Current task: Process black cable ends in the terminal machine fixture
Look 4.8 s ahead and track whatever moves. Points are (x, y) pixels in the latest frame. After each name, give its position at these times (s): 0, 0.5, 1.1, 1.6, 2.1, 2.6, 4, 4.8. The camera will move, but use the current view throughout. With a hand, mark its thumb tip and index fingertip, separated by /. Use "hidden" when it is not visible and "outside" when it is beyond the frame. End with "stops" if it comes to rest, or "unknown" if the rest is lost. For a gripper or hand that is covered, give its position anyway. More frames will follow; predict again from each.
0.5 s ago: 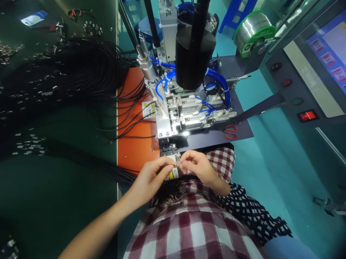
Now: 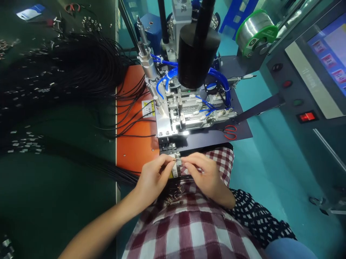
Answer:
black cable with stripped wire end: (178, 160) (176, 157) (177, 160) (176, 158) (177, 160) (170, 162) (168, 156) (167, 157)
left hand: (174, 163)/(176, 165) (173, 161)/(173, 163) (174, 163)/(174, 166) (173, 161)/(172, 165) (176, 162)/(175, 159) (171, 156)/(171, 161) (168, 156)/(165, 159) (167, 155)/(166, 158)
right hand: (186, 165)/(180, 162) (181, 157)/(180, 162) (183, 164)/(179, 163) (180, 157)/(181, 161) (174, 164)/(176, 168) (171, 162)/(174, 167) (168, 157)/(170, 158) (167, 157)/(169, 159)

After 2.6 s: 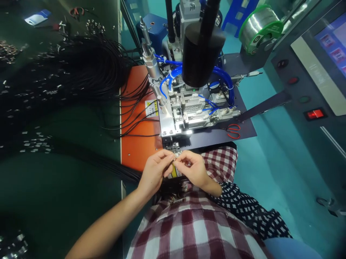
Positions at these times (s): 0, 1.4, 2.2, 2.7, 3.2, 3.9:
right hand: (175, 161)/(178, 165) (171, 156)/(174, 157) (171, 156)/(173, 158) (171, 156)/(174, 157) stops

